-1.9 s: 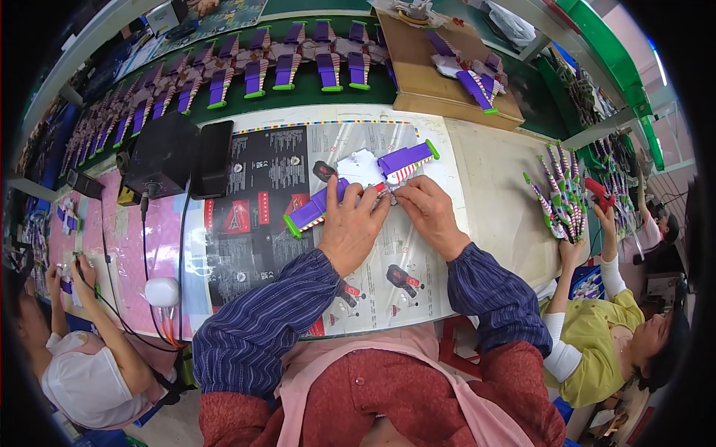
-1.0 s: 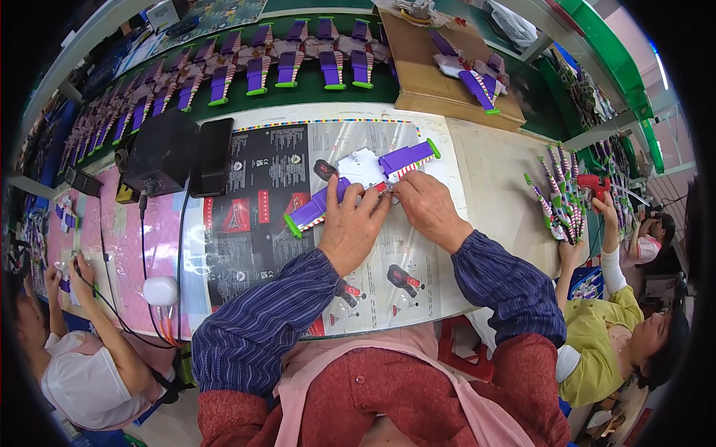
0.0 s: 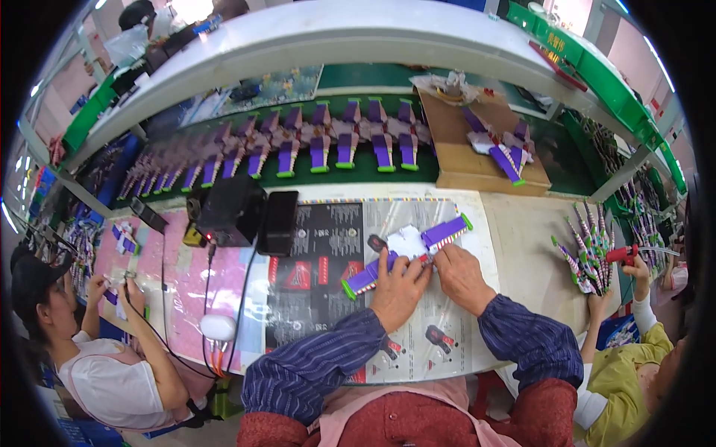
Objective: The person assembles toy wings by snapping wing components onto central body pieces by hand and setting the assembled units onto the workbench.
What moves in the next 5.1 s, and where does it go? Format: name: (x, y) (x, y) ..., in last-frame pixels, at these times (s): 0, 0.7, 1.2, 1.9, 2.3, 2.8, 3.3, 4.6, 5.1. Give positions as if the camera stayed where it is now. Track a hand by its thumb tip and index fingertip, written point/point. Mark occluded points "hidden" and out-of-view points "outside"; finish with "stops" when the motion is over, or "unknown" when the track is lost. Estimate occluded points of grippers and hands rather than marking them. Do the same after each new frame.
purple and white toy wing assembly: (407, 245) (402, 244) (404, 243) (451, 223) (525, 214) stops
purple and white toy wing assembly: (518, 143) (518, 143) (518, 143) (518, 143) (526, 151) (449, 226) (426, 274) (420, 262) (419, 261)
purple and white toy wing assembly: (483, 141) (483, 141) (483, 141) (483, 141) (483, 141) (362, 228) (342, 218) stops
left hand: (418, 284)/(427, 266) (411, 284)/(422, 267) (408, 281)/(424, 263) (411, 255)/(421, 236) (452, 216)/(451, 207) (370, 239)/(362, 232) (413, 311)/(424, 298) (404, 300)/(404, 298) (414, 296)/(418, 289)
right hand: (443, 269)/(441, 262) (430, 262)/(426, 223) (430, 263)/(426, 227) (529, 200)/(531, 192) (499, 166)/(498, 157) (422, 302)/(428, 273) (444, 302)/(441, 277) (437, 312)/(424, 295) (424, 302)/(424, 293)

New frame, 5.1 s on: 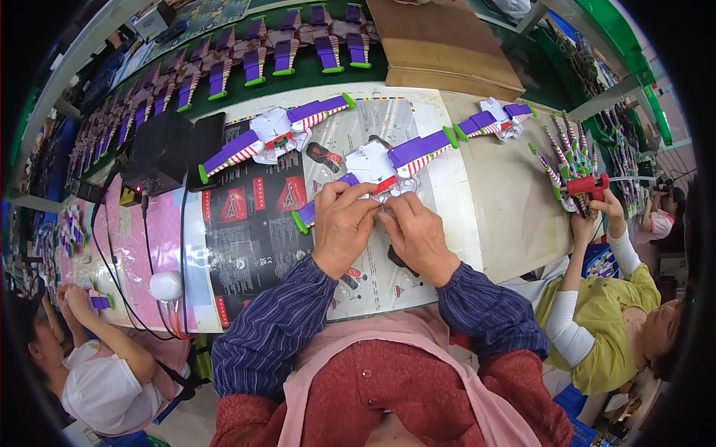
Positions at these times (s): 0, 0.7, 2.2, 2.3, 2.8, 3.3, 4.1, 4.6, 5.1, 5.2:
left hand: (373, 211)/(376, 203) (375, 212)/(376, 205) (362, 229)/(376, 206) (360, 225)/(374, 205) (380, 218)/(379, 205) (379, 222)/(397, 202) (386, 220)/(400, 200) stops
right hand: (385, 218)/(384, 207) (387, 207)/(386, 200) (401, 230)/(388, 209) (396, 231)/(386, 208) (401, 212)/(400, 205) (409, 202)/(412, 198) (414, 204)/(412, 191) stops

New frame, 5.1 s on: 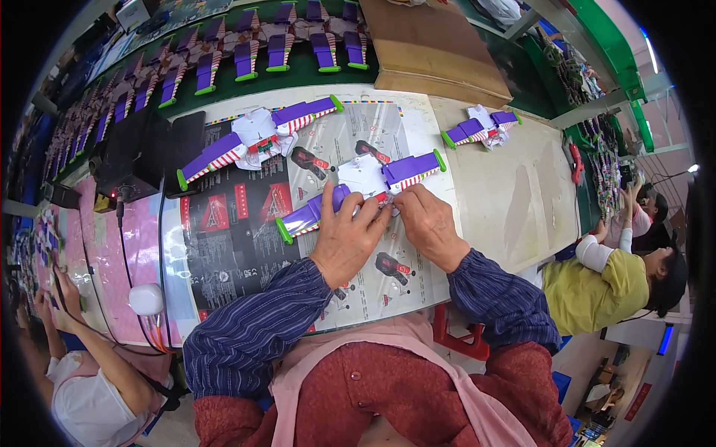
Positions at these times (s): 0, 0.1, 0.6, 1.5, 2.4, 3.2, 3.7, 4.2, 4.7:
purple and white toy wing assembly: (364, 180) (364, 180) (364, 179) (364, 179) (402, 149) (456, 139) stops
purple and white toy wing assembly: (257, 132) (257, 132) (257, 132) (257, 132) (270, 130) (338, 148) stops
left hand: (372, 227)/(385, 206) (370, 228)/(386, 207) (370, 228)/(386, 209) (368, 228)/(385, 209) (296, 180)/(281, 140) (322, 188)/(320, 181) (336, 188)/(335, 185) (341, 195)/(347, 184) (339, 193)/(342, 182)
right hand: (403, 209)/(398, 200) (402, 209)/(398, 201) (405, 204)/(400, 185) (395, 207)/(383, 164) (388, 174)/(393, 136) (361, 198)/(353, 178) (363, 207)/(347, 188) (352, 197)/(355, 188) (353, 187)/(351, 178)

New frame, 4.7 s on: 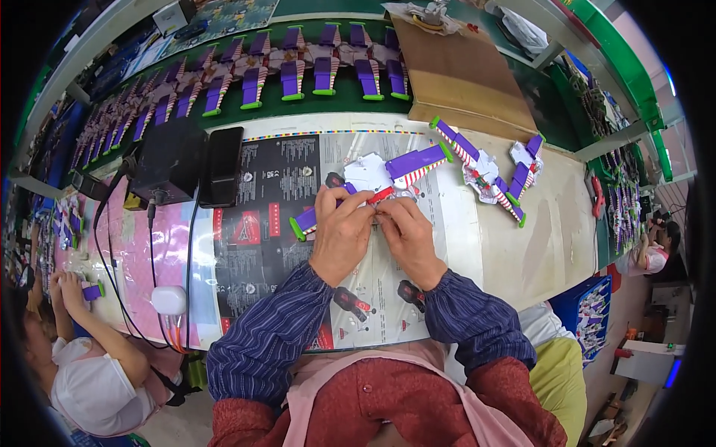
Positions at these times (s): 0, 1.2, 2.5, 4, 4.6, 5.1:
purple and white toy wing assembly: (369, 179) (354, 183) (370, 180) (352, 171) (356, 173) (369, 179)
left hand: (367, 220)/(371, 209) (361, 240)/(369, 217) (372, 227)/(382, 212) (353, 210)/(363, 193) (358, 213)/(374, 196) (373, 226)/(391, 203)
right hand: (382, 214)/(380, 206) (398, 239)/(383, 216) (400, 212)/(404, 205) (366, 199)/(373, 187) (372, 202)/(374, 199) (401, 212)/(400, 201)

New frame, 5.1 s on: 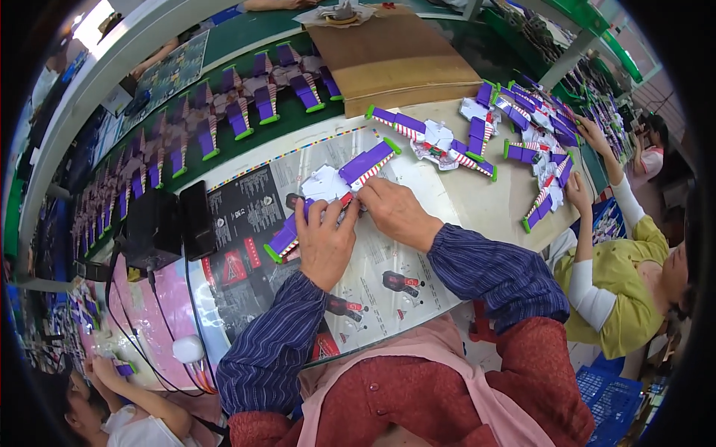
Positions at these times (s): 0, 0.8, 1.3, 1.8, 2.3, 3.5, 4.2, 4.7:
purple and white toy wing assembly: (327, 188) (328, 188) (329, 186) (349, 154) (377, 124) (384, 126) stops
left hand: (347, 229)/(355, 203) (345, 232)/(358, 207) (344, 230)/(353, 206) (345, 195)/(360, 179) (367, 159)/(380, 139) unknown
right hand: (369, 208)/(364, 197) (369, 195)/(352, 164) (365, 202)/(342, 163) (362, 191)/(361, 166) (355, 198)/(350, 192) (343, 194)/(342, 191) (298, 210)/(273, 240) (319, 195)/(306, 242)

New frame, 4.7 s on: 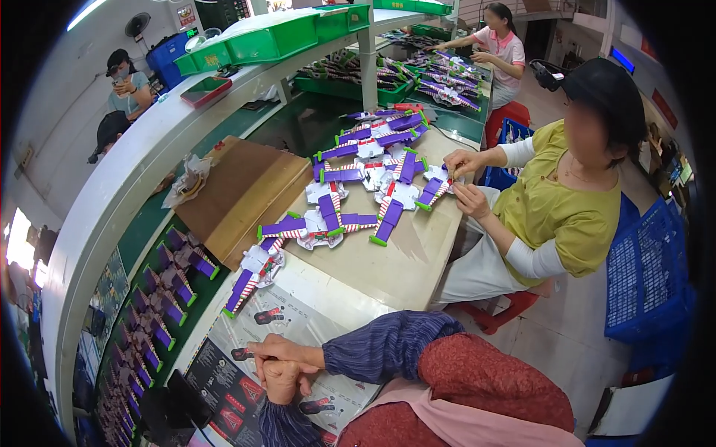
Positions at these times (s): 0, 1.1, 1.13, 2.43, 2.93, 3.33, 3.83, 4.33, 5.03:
left hand: (293, 360)/(311, 367) (265, 340)/(286, 329) (265, 345)/(285, 334) (309, 365)/(304, 352) (285, 363)/(281, 364) (294, 373)/(291, 368) (298, 359)/(294, 353) (303, 360)/(299, 356) (302, 375)/(299, 359)
right hand: (246, 343)/(264, 376) (263, 391)/(291, 406) (265, 388)/(299, 402) (337, 332)/(316, 319) (315, 354)/(298, 346) (321, 349)/(301, 346) (337, 356)/(307, 356) (307, 354)/(305, 349) (311, 350)/(305, 348)

